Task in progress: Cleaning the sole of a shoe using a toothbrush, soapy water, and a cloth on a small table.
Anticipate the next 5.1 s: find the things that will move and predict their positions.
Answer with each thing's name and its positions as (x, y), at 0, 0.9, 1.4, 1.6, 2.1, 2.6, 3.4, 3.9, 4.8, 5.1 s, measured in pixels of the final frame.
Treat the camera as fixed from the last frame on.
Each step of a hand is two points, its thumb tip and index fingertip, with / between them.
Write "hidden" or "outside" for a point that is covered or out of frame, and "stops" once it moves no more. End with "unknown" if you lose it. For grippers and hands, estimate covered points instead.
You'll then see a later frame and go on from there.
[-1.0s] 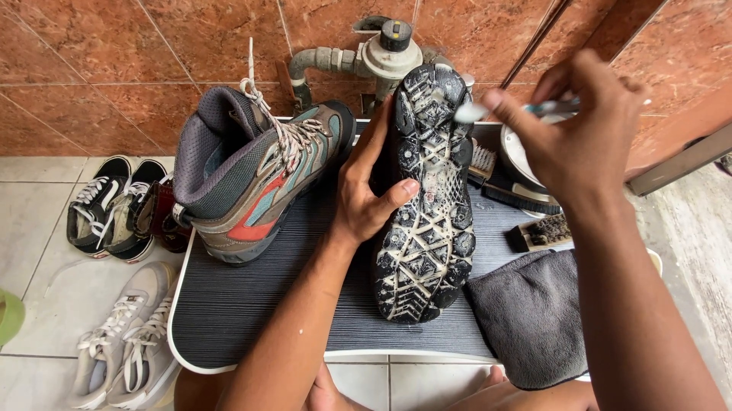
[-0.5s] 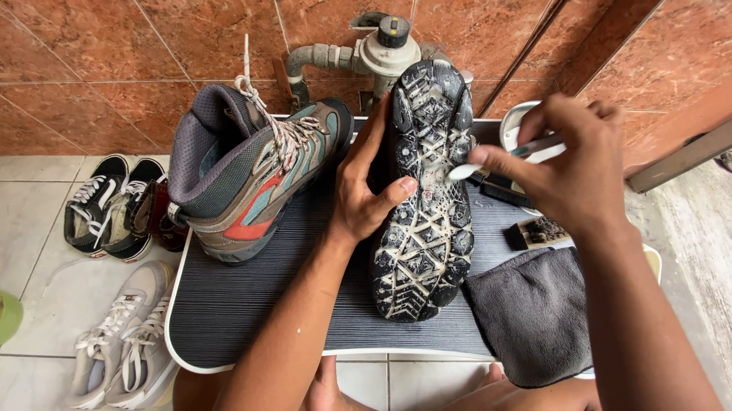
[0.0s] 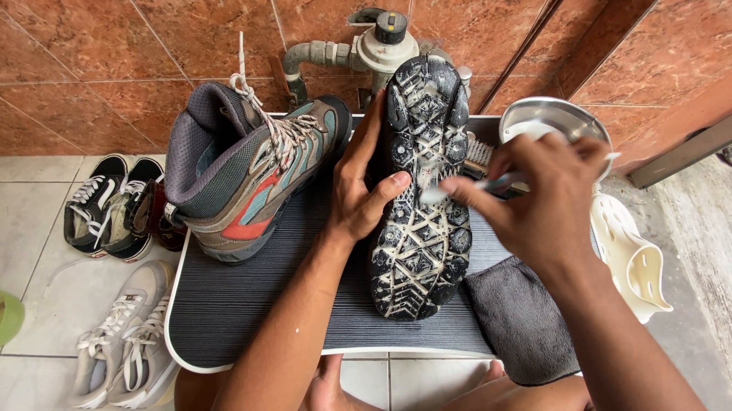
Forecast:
white and teal toothbrush: (509, 179) (498, 180) (501, 171) (505, 173) (503, 175) (524, 163) (516, 207) (497, 267) (500, 287) (494, 276)
right hand: (437, 192)/(490, 180) (429, 184)/(490, 180) (435, 186)/(491, 191) (430, 185)/(491, 193) (430, 183)/(490, 193) (459, 172)/(530, 158) (468, 233)/(518, 210) (446, 306)/(493, 284) (429, 316)/(478, 317) (425, 295)/(485, 296)

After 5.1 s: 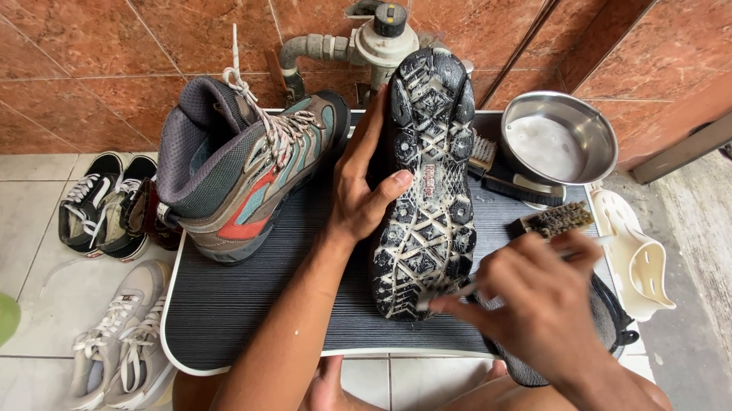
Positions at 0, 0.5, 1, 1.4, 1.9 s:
white and teal toothbrush: (494, 277) (484, 254) (466, 242) (467, 237) (490, 204)
right hand: (424, 297)/(485, 298) (407, 285)/(463, 265) (379, 283)/(431, 257) (375, 272)/(432, 246) (408, 225)/(476, 208)

